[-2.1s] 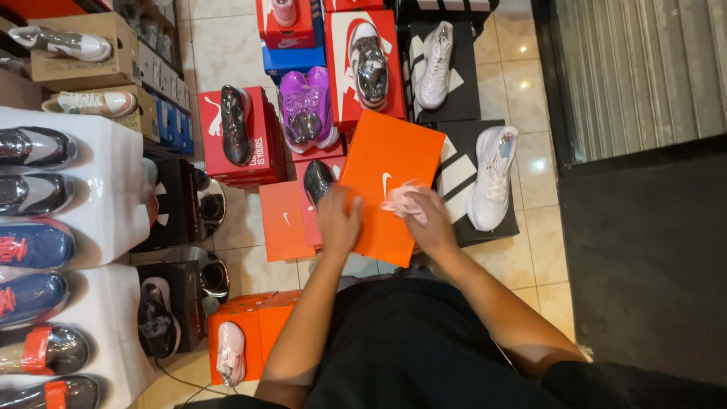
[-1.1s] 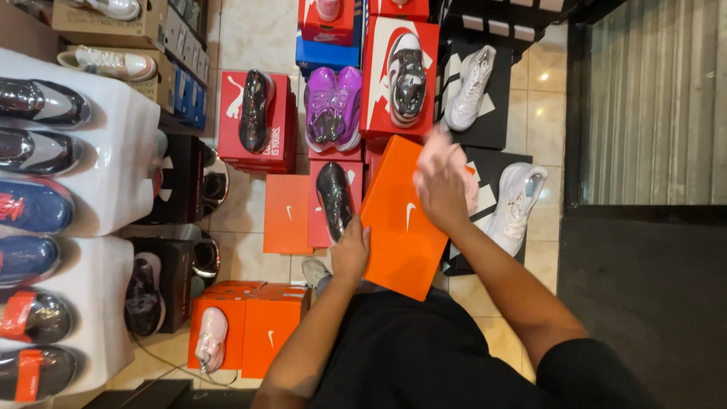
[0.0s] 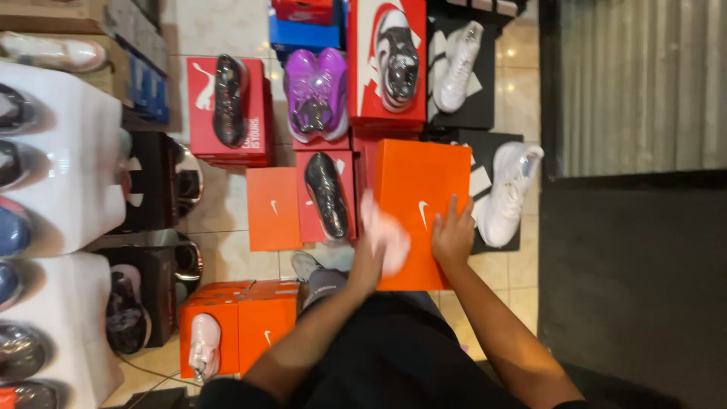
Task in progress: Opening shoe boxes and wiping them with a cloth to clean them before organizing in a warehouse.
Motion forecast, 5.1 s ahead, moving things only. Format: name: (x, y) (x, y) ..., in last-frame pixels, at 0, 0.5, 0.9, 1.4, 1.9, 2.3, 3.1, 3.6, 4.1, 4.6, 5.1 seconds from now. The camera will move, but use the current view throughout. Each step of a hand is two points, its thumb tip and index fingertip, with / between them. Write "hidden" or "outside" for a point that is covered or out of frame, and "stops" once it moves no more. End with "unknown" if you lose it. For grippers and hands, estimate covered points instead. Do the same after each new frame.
orange Nike shoe box: (421, 214) (414, 215) (406, 216) (404, 217) (410, 226) (404, 219) (408, 221) (407, 219) (403, 204) (406, 194) (409, 185)
pink cloth: (384, 233) (387, 143) (457, 149) (415, 206) (413, 220) (411, 217) (437, 161) (438, 188) (449, 245) (399, 271) (357, 291)
left hand: (386, 234)/(369, 223) (394, 147)/(378, 131) (468, 139)/(450, 141) (413, 243)/(412, 216) (388, 216)/(383, 194) (364, 194)/(353, 179) (370, 195)/(359, 176) (369, 188)/(361, 171) (364, 184)/(354, 170) (364, 180)/(350, 164) (364, 178)/(350, 162)
right hand: (436, 215)/(452, 193) (429, 216)/(446, 194) (429, 212)/(449, 192) (423, 222)/(439, 197) (407, 246)/(422, 214) (407, 234)/(407, 213) (430, 156)/(447, 139) (430, 185)/(454, 171) (450, 240)/(462, 238) (451, 259)/(441, 237) (364, 273)/(355, 278)

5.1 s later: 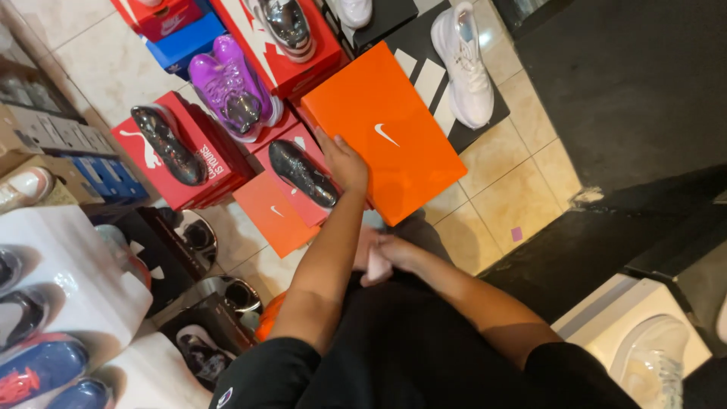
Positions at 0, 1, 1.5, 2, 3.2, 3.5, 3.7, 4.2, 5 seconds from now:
orange Nike shoe box: (385, 133) (412, 173) (478, 130) (475, 128) (456, 129) (455, 134) (456, 135) (444, 163) (396, 214)
pink cloth: (373, 257) (361, 218) (528, 118) (529, 142) (513, 135) (502, 98) (486, 153) (370, 225) (447, 292)
left hand: (337, 141)/(319, 130) (348, 193)/(350, 195) (544, 130)/(528, 93) (542, 146)/(543, 116) (523, 141)/(528, 116) (511, 111)/(495, 86) (492, 168)/(496, 140) (367, 209)/(366, 208) (408, 261)/(407, 256)
right hand: (374, 237)/(368, 244) (445, 182)/(445, 152) (563, 144)/(552, 91) (578, 141)/(554, 95) (569, 143)/(539, 99) (565, 142)/(538, 102) (569, 144)/(543, 103) (472, 192)/(455, 157) (387, 149)/(387, 120)

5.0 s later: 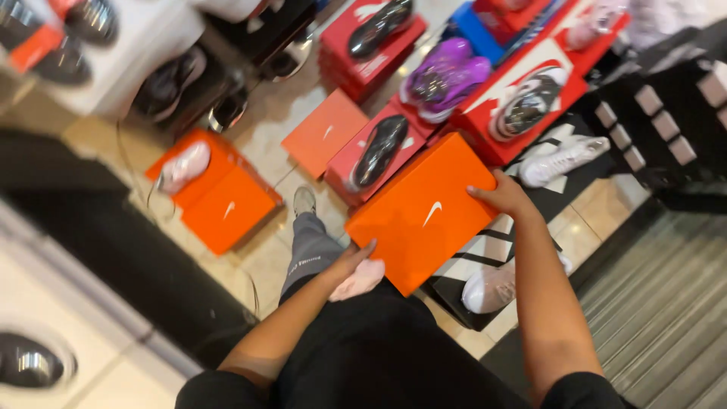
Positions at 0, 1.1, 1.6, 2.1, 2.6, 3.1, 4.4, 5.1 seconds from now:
orange Nike shoe box: (425, 212) (192, 183) (199, 190) (205, 193) (210, 178) (212, 165) stops
orange Nike shoe box: (326, 133) (326, 133) (326, 133) (326, 133) (326, 133) (333, 137) (333, 136) (396, 184)
pink cloth: (359, 279) (177, 237) (181, 244) (181, 251) (183, 240) (313, 188) (257, 183) (300, 230)
left hand: (384, 235)/(373, 235) (174, 201)/(176, 218) (173, 216)/(171, 229) (177, 221)/(172, 234) (171, 220)/(160, 226) (307, 167)/(301, 165) (273, 147)/(262, 159) (332, 187)/(323, 188)
right hand: (469, 190)/(487, 185) (246, 194)/(255, 177) (239, 194)/(248, 180) (242, 196)/(253, 182) (253, 195)/(258, 181) (338, 133)/(348, 128) (379, 115)/(399, 99) (444, 170)/(468, 160)

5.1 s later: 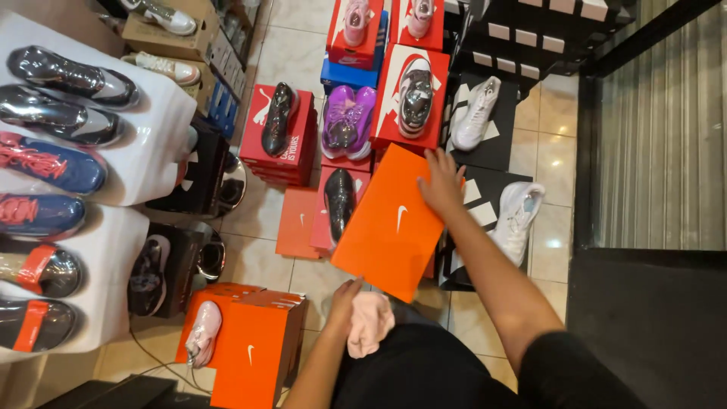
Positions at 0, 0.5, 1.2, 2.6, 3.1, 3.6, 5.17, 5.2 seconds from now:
orange Nike shoe box: (398, 222) (408, 212) (403, 205) (403, 208) (400, 198) (403, 186) (400, 192) (401, 193)
pink cloth: (369, 323) (414, 211) (386, 196) (417, 160) (443, 176) (433, 252) (367, 198) (367, 194)
left hand: (359, 272)/(355, 276) (376, 215)/(372, 211) (370, 205)/(367, 190) (367, 203)/(366, 189) (369, 197)/(365, 181) (373, 186)/(367, 170) (362, 194)/(356, 187) (363, 185)/(356, 178)
right hand: (417, 181)/(425, 157) (408, 219)/(411, 200) (377, 209)/(375, 197) (391, 148)/(386, 127) (435, 160)/(453, 152) (449, 239)/(440, 231) (400, 204)/(431, 174) (400, 205)/(431, 175)

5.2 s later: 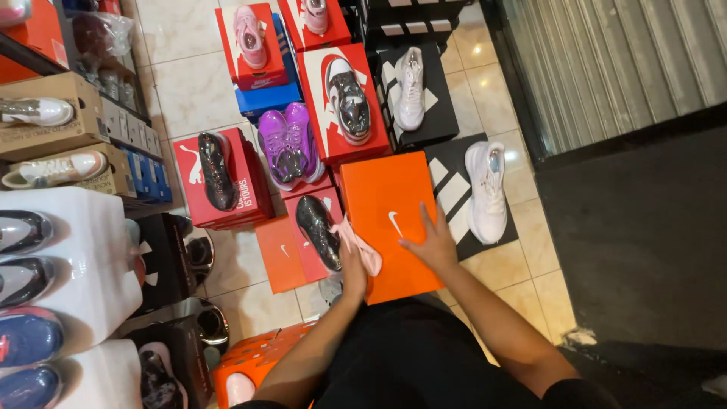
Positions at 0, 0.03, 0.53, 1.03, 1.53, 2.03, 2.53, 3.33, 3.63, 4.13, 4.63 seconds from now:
orange Nike shoe box: (393, 226) (394, 226) (393, 226) (397, 230) (405, 231) (452, 205) (450, 200) (444, 201) (449, 204) (446, 204) (434, 209)
pink cloth: (360, 244) (359, 241) (351, 265) (346, 236) (382, 286) (477, 201) (446, 285) (457, 298) (362, 279) (464, 172) (438, 151)
white tissue paper sheet: hidden hidden hidden hidden (367, 219) (443, 187) (458, 187) (449, 205) (408, 220) (375, 207) (375, 207)
left hand: (354, 244)/(344, 233) (352, 234)/(341, 224) (347, 257)/(345, 243) (352, 237)/(352, 221) (387, 278)/(394, 269) (483, 214)/(485, 185) (446, 266)/(458, 250) (466, 278)/(478, 280) (392, 271)/(379, 269) (466, 184)/(456, 165) (458, 176)/(456, 155)
right hand: (397, 243)/(421, 202) (397, 244)/(421, 203) (397, 243)/(423, 206) (399, 247)/(424, 209) (440, 231)/(436, 207) (530, 243)/(525, 203) (531, 234)/(521, 196) (527, 230)/(515, 194) (534, 228)/(523, 193) (527, 227)/(517, 193) (528, 235)/(514, 204)

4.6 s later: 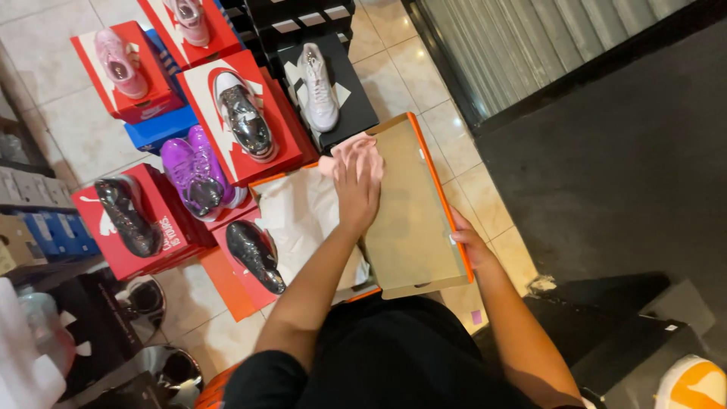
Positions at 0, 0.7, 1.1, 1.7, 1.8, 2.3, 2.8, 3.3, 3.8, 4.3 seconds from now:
orange Nike shoe box: (363, 218) (357, 215) (352, 219) (363, 213) (362, 212) (291, 253) (304, 254) (316, 253) (323, 263) (270, 408)
pink cloth: (354, 159) (410, 192) (385, 144) (377, 154) (395, 203) (274, 295) (267, 336) (290, 374) (337, 347) outside
left hand: (380, 183)/(374, 161) (420, 220)/(424, 205) (404, 165)/(400, 145) (392, 180)/(387, 164) (400, 225)/(398, 212) (272, 288)/(267, 256) (284, 316)/(288, 283) (279, 354)/(296, 355) (297, 338)/(303, 340) outside
right hand: (457, 235)/(444, 203) (453, 236)/(438, 204) (450, 238)/(434, 206) (453, 237)/(443, 201) (455, 233)/(446, 201) (307, 292)/(328, 228) (278, 308)/(285, 258) (327, 199)/(331, 166) (322, 238)/(316, 208) (273, 373)/(258, 344)

